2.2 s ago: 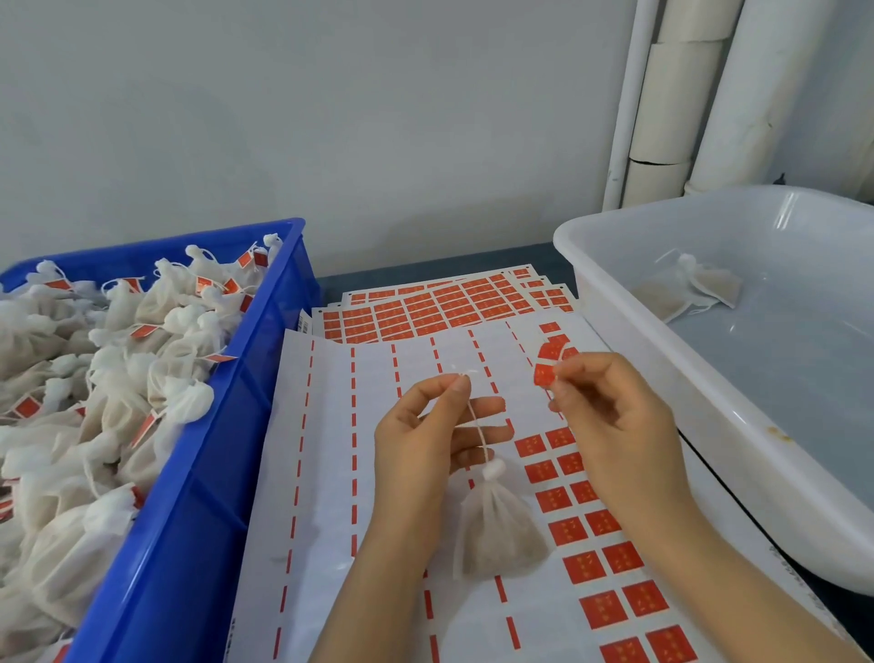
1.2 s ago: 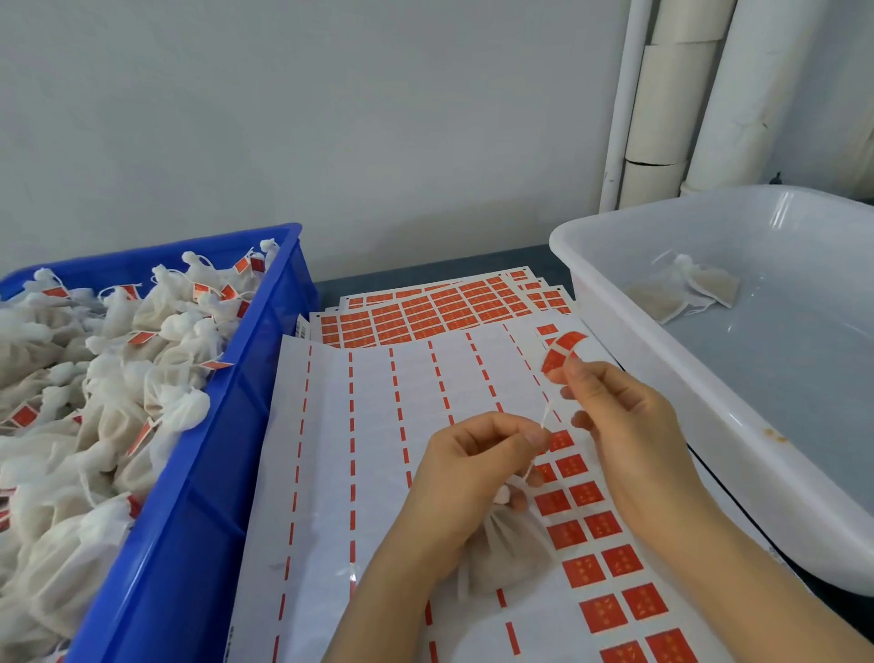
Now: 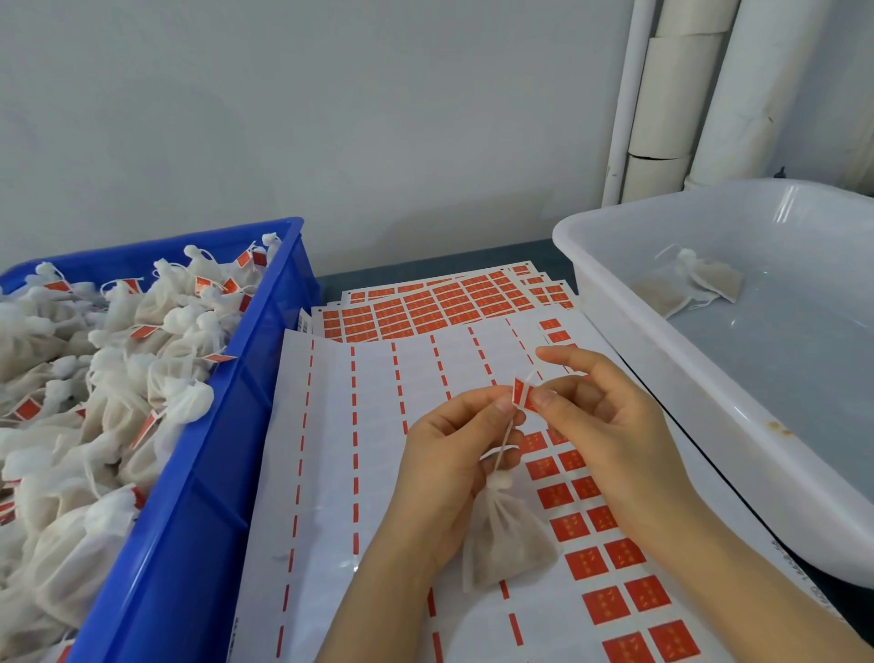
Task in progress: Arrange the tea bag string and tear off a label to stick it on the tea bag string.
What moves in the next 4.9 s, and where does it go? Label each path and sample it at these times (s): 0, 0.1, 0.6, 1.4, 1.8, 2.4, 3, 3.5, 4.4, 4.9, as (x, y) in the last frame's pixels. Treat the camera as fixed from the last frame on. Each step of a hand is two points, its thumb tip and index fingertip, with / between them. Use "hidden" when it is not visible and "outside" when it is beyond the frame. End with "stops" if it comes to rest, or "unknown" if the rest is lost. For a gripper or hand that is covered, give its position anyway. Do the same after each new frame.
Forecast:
red folding sticker label: (523, 394) (523, 394) (527, 394) (510, 395) (524, 394) (520, 398) (521, 396) (522, 398) (514, 416) (508, 407)
left hand: (513, 395)/(532, 394) (512, 396)/(533, 394) (541, 402)/(548, 395) (498, 382)/(488, 384) (513, 395)/(524, 384) (509, 392)/(527, 385) (509, 387)/(525, 394) (513, 393)/(528, 393) (506, 397)/(515, 403) (495, 388)/(503, 393)
right hand: (540, 398)/(534, 352) (540, 399)/(534, 353) (532, 391)/(532, 375) (521, 401)/(521, 394) (522, 402)/(518, 388) (526, 396)/(544, 361) (526, 396)/(548, 362) (530, 389)/(532, 377) (518, 408)/(522, 409) (504, 409)/(512, 407)

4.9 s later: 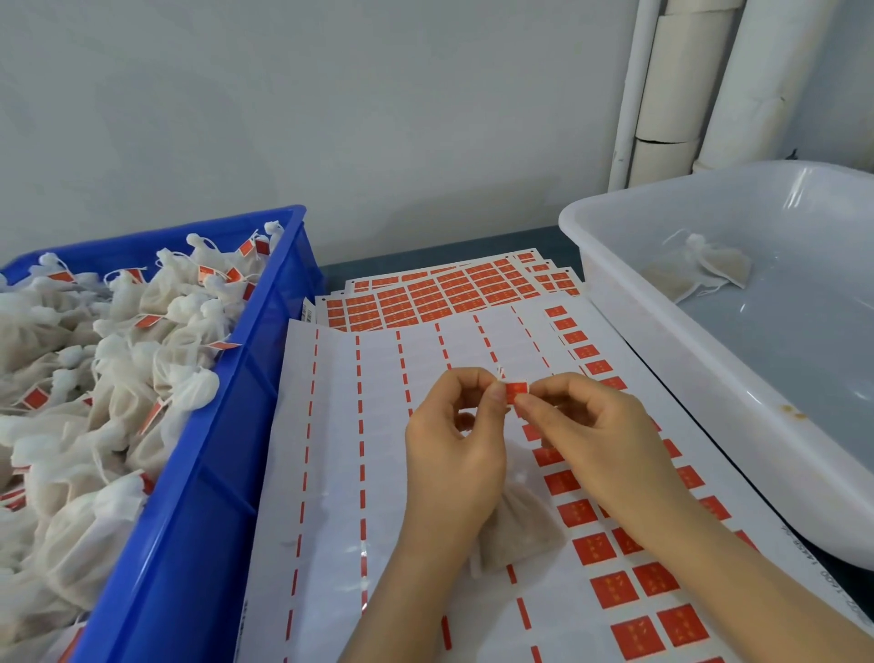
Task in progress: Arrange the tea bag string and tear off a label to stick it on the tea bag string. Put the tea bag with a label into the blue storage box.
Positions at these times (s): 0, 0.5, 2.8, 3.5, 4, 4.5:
white drawstring tea bag: (518, 525) (514, 521) hidden outside stops
red folding sticker label: (516, 392) (519, 394) hidden outside stops
right hand: (511, 395)/(519, 393) (516, 398)/(524, 406) (488, 460)/(483, 461) (505, 445)/(483, 428) (642, 234)/(633, 251) (680, 261)/(682, 266)

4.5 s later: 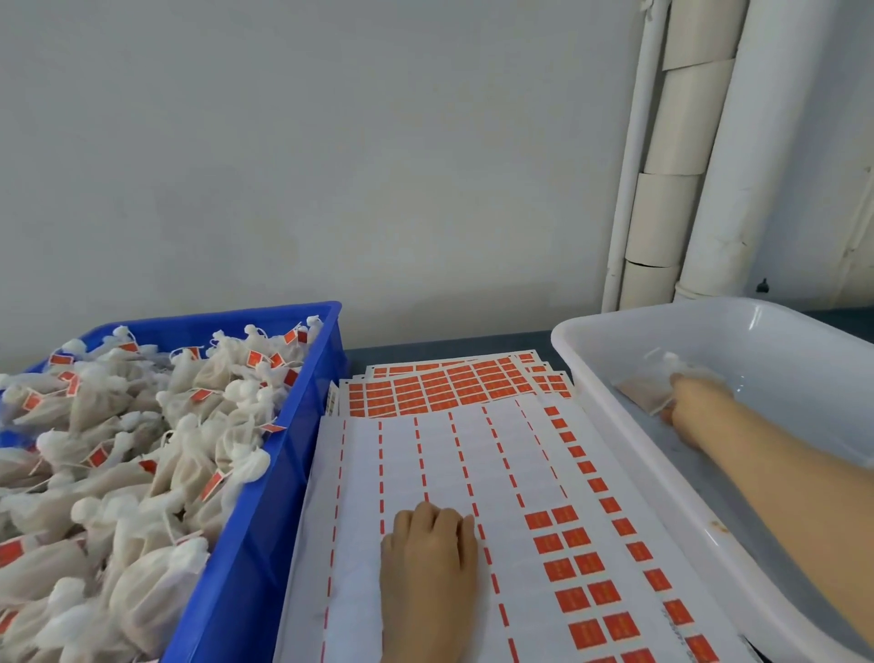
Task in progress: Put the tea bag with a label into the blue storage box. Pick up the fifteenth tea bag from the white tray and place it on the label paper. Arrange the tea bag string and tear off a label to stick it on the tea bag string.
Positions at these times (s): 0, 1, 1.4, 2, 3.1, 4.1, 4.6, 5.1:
white drawstring tea bag: (647, 391) (635, 376) (574, 335) (470, 504) (463, 526) (456, 518) (465, 519) (463, 528)
left hand: (471, 507)/(461, 500) (473, 506)/(460, 491) (510, 532)/(492, 486) (492, 466)/(481, 466) (477, 473)/(481, 481) (474, 474)/(477, 473) (483, 490)/(482, 488) (465, 514)/(471, 511)
right hand: (656, 377)/(659, 381) (645, 351)/(645, 352) (587, 290)/(578, 292) (479, 452)/(478, 445) (491, 472)/(497, 473) (510, 451)/(495, 461) (511, 443)/(506, 460) (472, 485)/(478, 489)

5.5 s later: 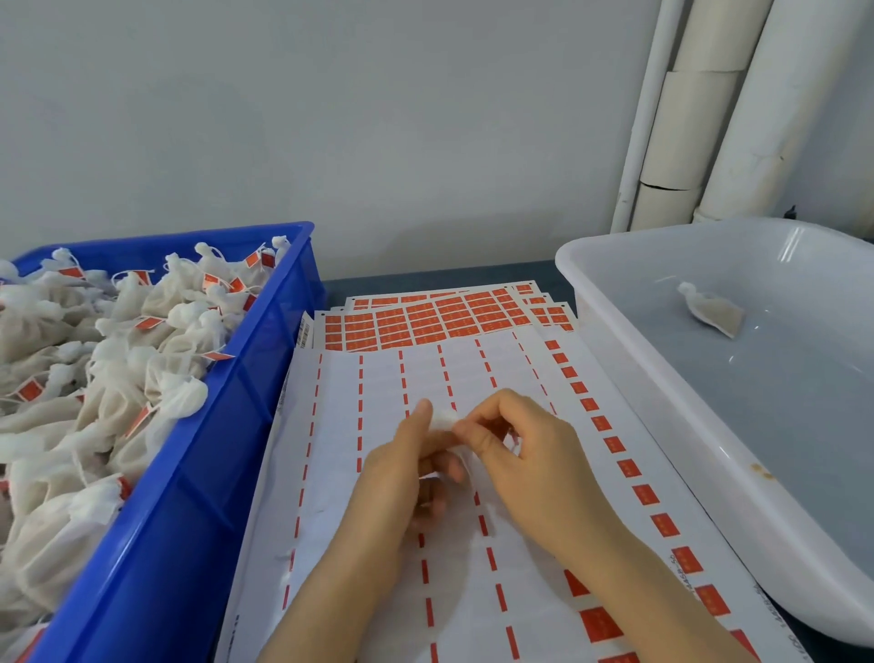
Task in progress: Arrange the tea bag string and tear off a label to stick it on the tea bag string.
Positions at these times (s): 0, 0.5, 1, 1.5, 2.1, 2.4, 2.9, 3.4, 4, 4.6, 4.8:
white drawstring tea bag: (444, 440) (416, 419) (433, 443) (428, 433) (426, 438) (456, 471) (456, 478) (442, 498) (489, 492) (474, 476) (474, 478)
left hand: (427, 397)/(476, 448) (437, 424)/(432, 424) (432, 434)/(442, 433) (416, 422)/(435, 452) (423, 403)/(456, 408) (458, 424)/(475, 442) (464, 424)/(484, 429) (427, 409)/(445, 418) (494, 433)/(492, 411) (503, 471)/(484, 430) (504, 476)/(483, 439)
right hand: (447, 421)/(462, 433) (433, 455)/(438, 454) (438, 464)/(440, 461) (444, 467)/(454, 460) (430, 441)/(431, 448) (453, 426)/(455, 424) (451, 422)/(447, 407) (437, 445)/(431, 454) (490, 390)/(473, 398) (528, 370)/(516, 370) (536, 370)/(521, 366)

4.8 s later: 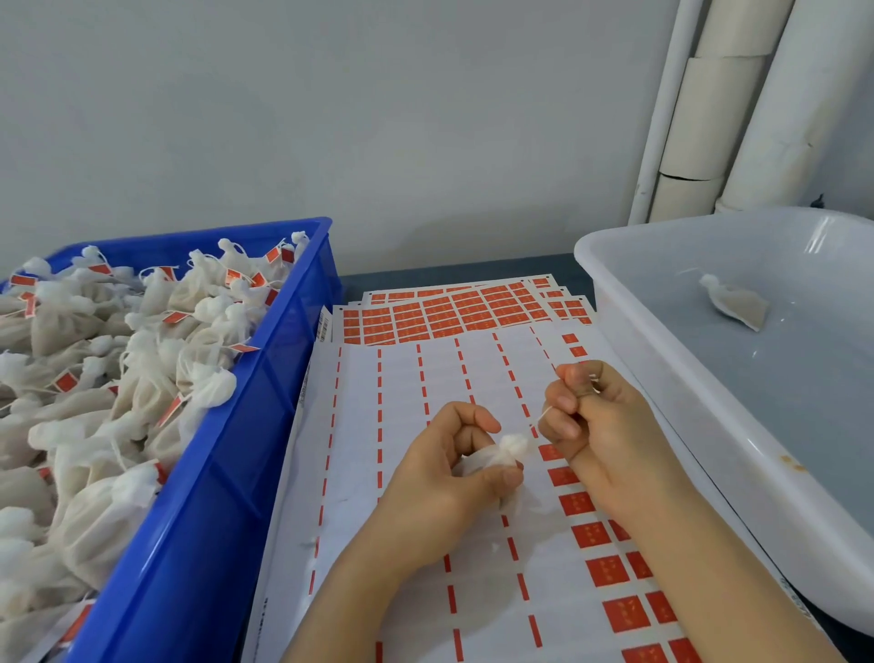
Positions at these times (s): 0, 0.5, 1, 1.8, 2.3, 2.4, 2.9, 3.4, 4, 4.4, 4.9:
white drawstring tea bag: (494, 469) (502, 478) (508, 494) (532, 541) (532, 552) (531, 551) (525, 543) stops
red folding sticker label: (552, 451) (552, 451) (552, 451) (552, 451) (552, 451) (552, 451) (552, 451) (552, 451) (534, 450) (540, 449) (581, 424)
left hand: (525, 467)/(504, 430) (530, 477)/(514, 432) (540, 481)/(529, 425) (565, 506)/(566, 474) (501, 427)/(520, 429) (494, 418)/(512, 419) (466, 406)/(481, 417) (522, 439)/(526, 457) (512, 438)/(516, 457) (499, 423)/(503, 428) (475, 399)/(486, 406)
right hand: (557, 363)/(541, 358) (567, 364)/(554, 362) (563, 348)/(551, 369) (532, 365)/(519, 379) (506, 397)/(480, 398) (511, 385)/(486, 388) (527, 479)/(541, 440) (519, 463)/(542, 397) (528, 441)/(528, 419) (544, 431)/(544, 433) (581, 403)/(585, 402)

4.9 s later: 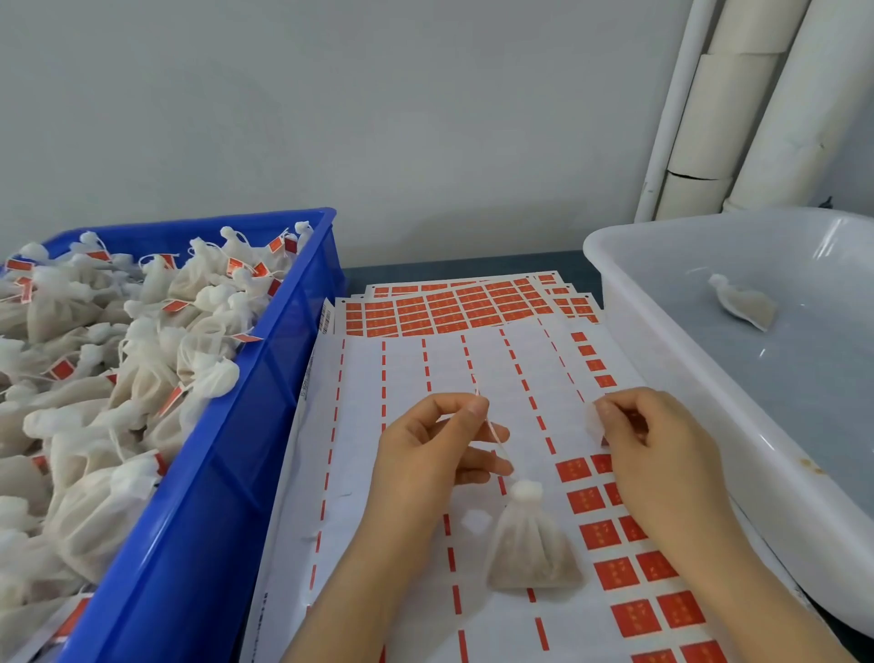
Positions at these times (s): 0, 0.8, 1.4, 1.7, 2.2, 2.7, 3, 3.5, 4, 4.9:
white drawstring tea bag: (533, 544) (532, 544) (531, 544) (532, 545) (533, 547) (532, 550) (527, 543) (512, 536) stops
red folding sticker label: (597, 422) (558, 431) (531, 435) (534, 434) (545, 435) (553, 431) (546, 425) (531, 425) (537, 432) (529, 419)
left hand: (482, 395)/(493, 403) (515, 420)/(531, 417) (519, 427)/(541, 425) (515, 426)/(545, 424) (534, 424)/(563, 424) (554, 442)/(557, 435) (531, 419)/(543, 434) (523, 423)/(519, 418) (543, 437)/(537, 410) (520, 431)/(523, 392)
right hand: (589, 402)/(593, 400) (570, 429)/(553, 413) (539, 440)/(534, 397) (536, 441)/(529, 404) (551, 426)/(543, 413) (562, 418)/(554, 406) (560, 419)/(547, 414) (547, 429)/(540, 416) (551, 428)/(544, 414) (538, 438)/(529, 411)

